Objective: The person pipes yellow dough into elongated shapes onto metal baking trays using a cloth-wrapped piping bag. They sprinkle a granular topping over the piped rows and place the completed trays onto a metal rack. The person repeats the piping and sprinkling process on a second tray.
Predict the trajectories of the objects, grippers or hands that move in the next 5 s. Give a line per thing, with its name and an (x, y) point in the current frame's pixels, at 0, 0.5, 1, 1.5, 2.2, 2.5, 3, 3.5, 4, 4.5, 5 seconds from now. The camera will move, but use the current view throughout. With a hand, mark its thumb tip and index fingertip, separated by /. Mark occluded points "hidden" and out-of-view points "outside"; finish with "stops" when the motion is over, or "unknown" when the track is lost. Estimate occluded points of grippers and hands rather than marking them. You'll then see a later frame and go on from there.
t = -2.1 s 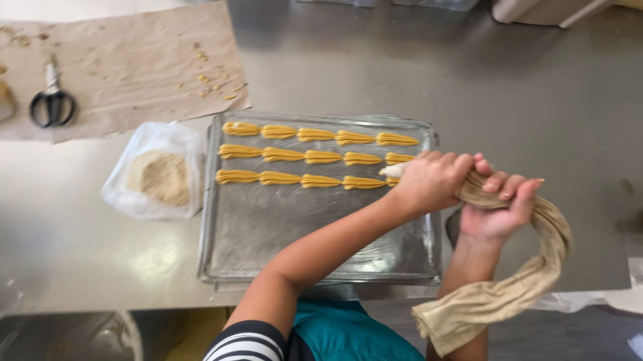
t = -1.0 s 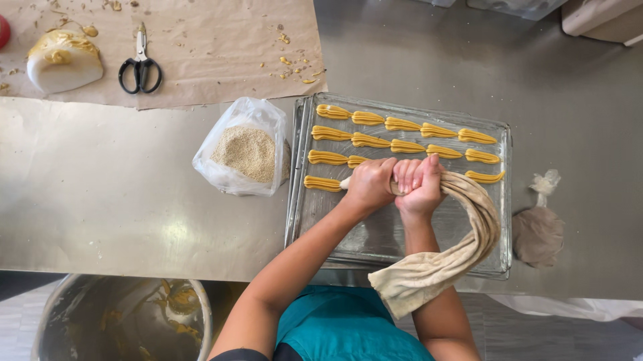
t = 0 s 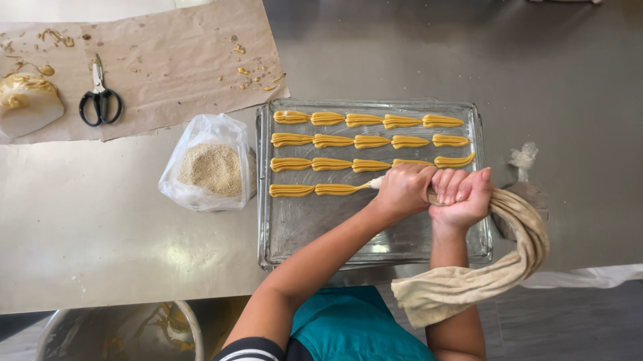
beige cloth piping bag: (522, 215) (528, 216) (580, 213) (557, 208) (614, 212) (601, 212) (607, 215) outside (521, 132) (423, 34) (377, 41)
left hand: (438, 188)/(430, 184) (453, 188)/(444, 185) (492, 184)/(483, 180) (474, 185)/(466, 180) (521, 187)/(512, 183) (510, 187)/(502, 184) (522, 190)/(511, 185) (569, 182)/(560, 174) (449, 70)/(452, 59) (293, 37)/(291, 37) (305, 32)/(303, 18)
right hand: (491, 174)/(466, 197) (498, 171)/(476, 196) (572, 174)/(530, 191) (534, 163)/(507, 188) (612, 173)/(566, 195) (595, 172)/(555, 193) (595, 172)/(559, 193) outside/(623, 187) (565, 216)/(577, 133) (547, 31)/(524, 34) (440, 6)/(424, 16)

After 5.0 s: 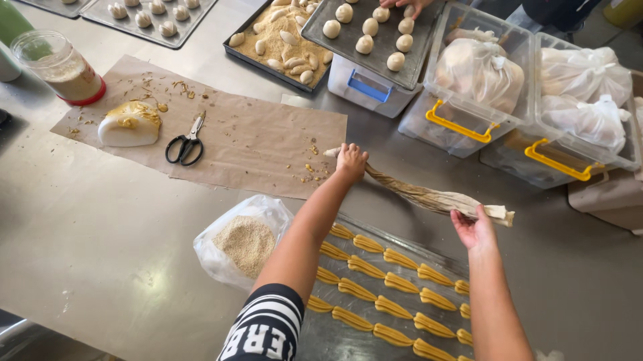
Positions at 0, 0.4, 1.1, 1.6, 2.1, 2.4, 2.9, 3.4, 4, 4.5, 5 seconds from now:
beige cloth piping bag: (420, 196) (409, 193) (396, 185) stops
left hand: (362, 165)/(364, 154) (358, 176)/(365, 163) (202, 245)/(186, 226) (196, 272)/(178, 254) (191, 269)/(180, 251) (203, 269)/(194, 249) (253, 296)/(245, 274) (261, 321)/(251, 299) (221, 340)/(210, 319) (196, 346)/(181, 325) (210, 341)/(199, 318)
right hand: (482, 194)/(466, 195) (485, 205)/(480, 205) (400, 211)/(425, 183) (245, 242)/(241, 243) (226, 232)/(226, 229) (318, 222)/(319, 214) (486, 275)/(485, 271) (475, 283)/(474, 277) (373, 242)/(370, 234) (311, 220)/(306, 214) (356, 257)/(352, 252)

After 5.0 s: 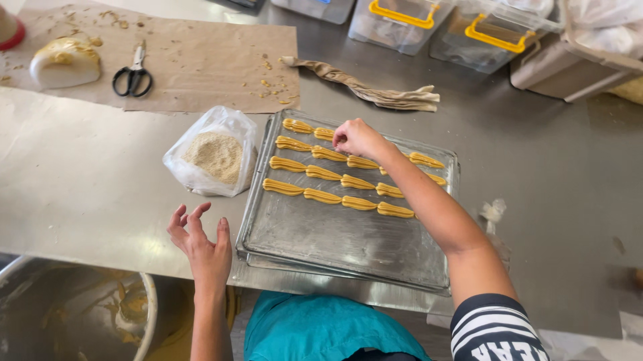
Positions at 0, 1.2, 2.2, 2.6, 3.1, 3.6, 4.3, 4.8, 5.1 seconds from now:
left hand: (224, 223)/(209, 206) (278, 195)/(271, 174) (222, 216)/(208, 196) (245, 204)/(234, 183) (287, 193)/(281, 172) (298, 192)/(292, 170) (262, 197)/(254, 176) (224, 209)/(211, 189) (211, 215)/(196, 195)
right hand: (338, 149)/(334, 146) (429, 187)/(427, 182) (274, 169)/(269, 166) (310, 185)/(305, 181) (398, 197)/(396, 192) (448, 209)/(447, 204) (348, 189)/(346, 183) (287, 177)/(281, 173) (274, 170)/(259, 168)

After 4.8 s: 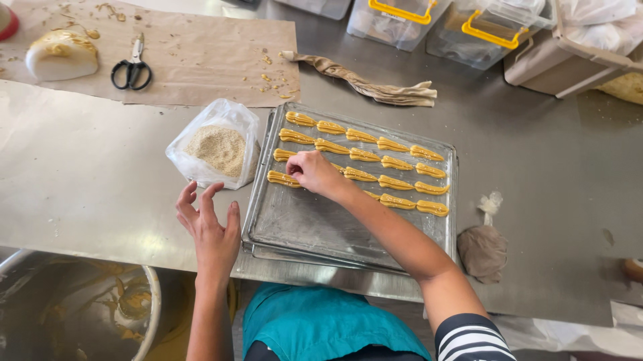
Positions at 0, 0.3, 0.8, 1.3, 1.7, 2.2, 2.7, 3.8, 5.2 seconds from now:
metal baking tray with piped dough: (356, 188) (356, 188) (356, 188) (356, 188) (356, 188) (356, 188) (356, 188) (358, 185) (372, 186)
left hand: (235, 207)/(222, 187) (222, 213)/(207, 193) (248, 205)/(238, 186) (269, 204)/(262, 185) (271, 206)/(262, 186) (306, 200)/(302, 179) (328, 199)/(327, 178) (252, 234)/(246, 226) (262, 173)/(267, 183)
right hand: (294, 174)/(288, 171) (281, 168)/(265, 166) (312, 179)/(310, 175) (308, 170)/(310, 168) (317, 165)/(330, 166) (356, 166)/(365, 170) (396, 172)/(401, 173) (468, 236)/(470, 228) (476, 199)/(448, 196)

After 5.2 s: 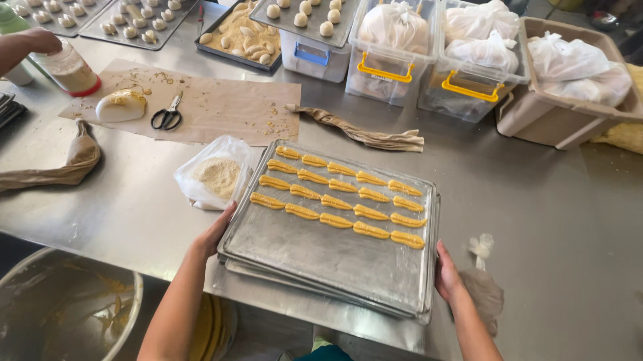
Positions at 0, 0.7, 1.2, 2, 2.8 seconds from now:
gray-brown wiping rag: (482, 299) (482, 299) (482, 299) (537, 297) (523, 344)
left hand: (233, 202)/(245, 217) (236, 233)/(245, 245) (215, 215)/(222, 207) (431, 298)/(443, 267) (500, 271)/(472, 247)
right hand: (440, 239)/(419, 239) (448, 244)/(423, 248) (463, 261)/(483, 248) (545, 297)/(560, 280) (534, 337)/(518, 311)

